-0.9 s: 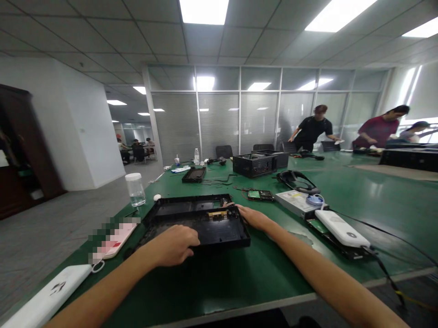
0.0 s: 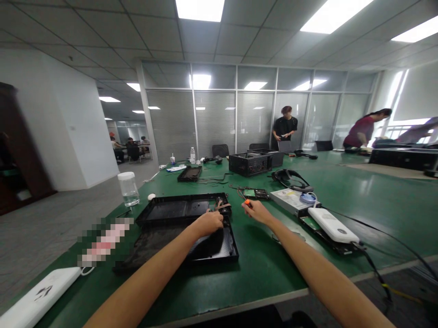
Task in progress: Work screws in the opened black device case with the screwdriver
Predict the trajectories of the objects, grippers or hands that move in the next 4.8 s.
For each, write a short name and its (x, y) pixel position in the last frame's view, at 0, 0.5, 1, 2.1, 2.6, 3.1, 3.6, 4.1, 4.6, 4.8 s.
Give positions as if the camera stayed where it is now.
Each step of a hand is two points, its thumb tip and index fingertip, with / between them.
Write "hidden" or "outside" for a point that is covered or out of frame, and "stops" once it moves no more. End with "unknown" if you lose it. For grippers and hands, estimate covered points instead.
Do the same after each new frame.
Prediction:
orange and black screwdriver: (246, 201) (246, 201) (245, 203) (240, 200) (240, 209) (237, 210) (225, 209) stops
left hand: (220, 227)/(219, 230) (222, 234)/(225, 236) (220, 225)/(221, 228) (223, 224)/(226, 224) (224, 224)/(227, 219) stops
right hand: (243, 205)/(246, 212) (242, 205)/(244, 211) (242, 207)/(245, 213) (250, 197)/(249, 198) (246, 198)/(246, 202) (241, 200)/(243, 203) (220, 198)/(229, 197) (219, 200)/(228, 197) (219, 199)/(227, 197) (219, 199)/(231, 200)

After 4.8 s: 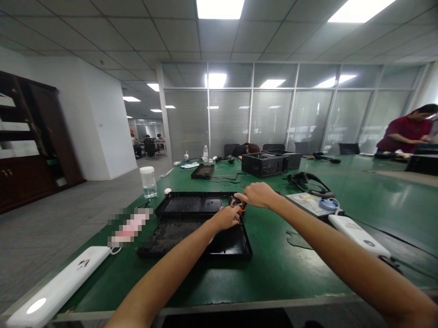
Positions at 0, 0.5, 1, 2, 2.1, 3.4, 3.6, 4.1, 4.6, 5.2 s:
orange and black screwdriver: (243, 208) (271, 190) (249, 246) (263, 205) (264, 201) (255, 207) (253, 210) (259, 202) (260, 201) (258, 196)
black case half with ribbon cables: (198, 204) (198, 204) (199, 203) (211, 218) (207, 227) (201, 231) (199, 231) (195, 233) stops
black case half with small brown circuit board: (196, 237) (196, 237) (197, 237) (215, 200) stops
left hand: (238, 223)/(241, 216) (240, 221)/(242, 221) (224, 212)/(223, 208) (219, 242)/(219, 236) (218, 257)/(216, 251) (202, 215)/(202, 218) (211, 212)/(212, 212) (240, 217)/(241, 217) stops
right hand: (238, 197)/(249, 199) (280, 193)/(276, 199) (250, 248)/(247, 244) unknown

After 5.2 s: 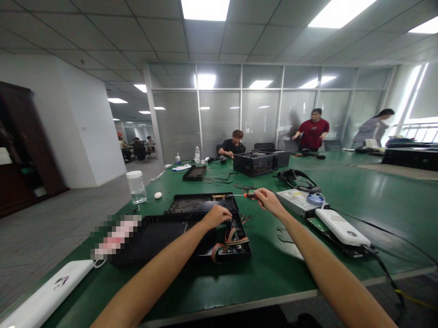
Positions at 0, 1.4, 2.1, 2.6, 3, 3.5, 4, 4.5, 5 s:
orange and black screwdriver: (246, 196) (230, 205) (230, 205) (232, 205) (249, 196) (237, 213) (243, 268) (233, 218) (253, 210)
black case half with ribbon cables: (183, 238) (183, 238) (183, 238) (183, 238) (183, 238) (183, 237) (192, 241) (193, 218) (193, 206)
black case half with small brown circuit board: (203, 204) (203, 204) (203, 204) (203, 204) (203, 204) (203, 204) (202, 203) (202, 196) (195, 237)
left hand: (231, 218)/(232, 218) (229, 223)/(230, 222) (228, 223)/(230, 222) (228, 223)/(230, 222) (228, 218)/(229, 218) (207, 217)/(207, 213) (198, 216)/(204, 213) (196, 211)/(203, 204) (192, 262)/(199, 255)
right hand: (257, 193)/(255, 196) (226, 196)/(228, 193) (223, 196)/(230, 194) (227, 195)/(232, 193) (261, 187)/(256, 194) (238, 224)/(237, 224) (255, 271)/(250, 266) (237, 223)/(235, 219) (259, 210)/(251, 206)

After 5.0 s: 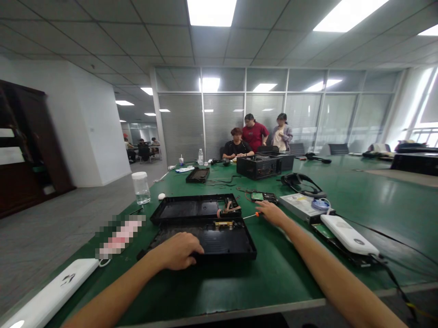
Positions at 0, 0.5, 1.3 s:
orange and black screwdriver: (257, 214) (235, 240) (228, 231)
black case half with small brown circuit board: (200, 240) (197, 238) (200, 225)
left hand: (196, 264)/(203, 258) (193, 221)/(195, 217) (199, 211)/(200, 208)
right hand: (263, 214)/(254, 210) (238, 248)/(241, 238) (235, 233)/(232, 232)

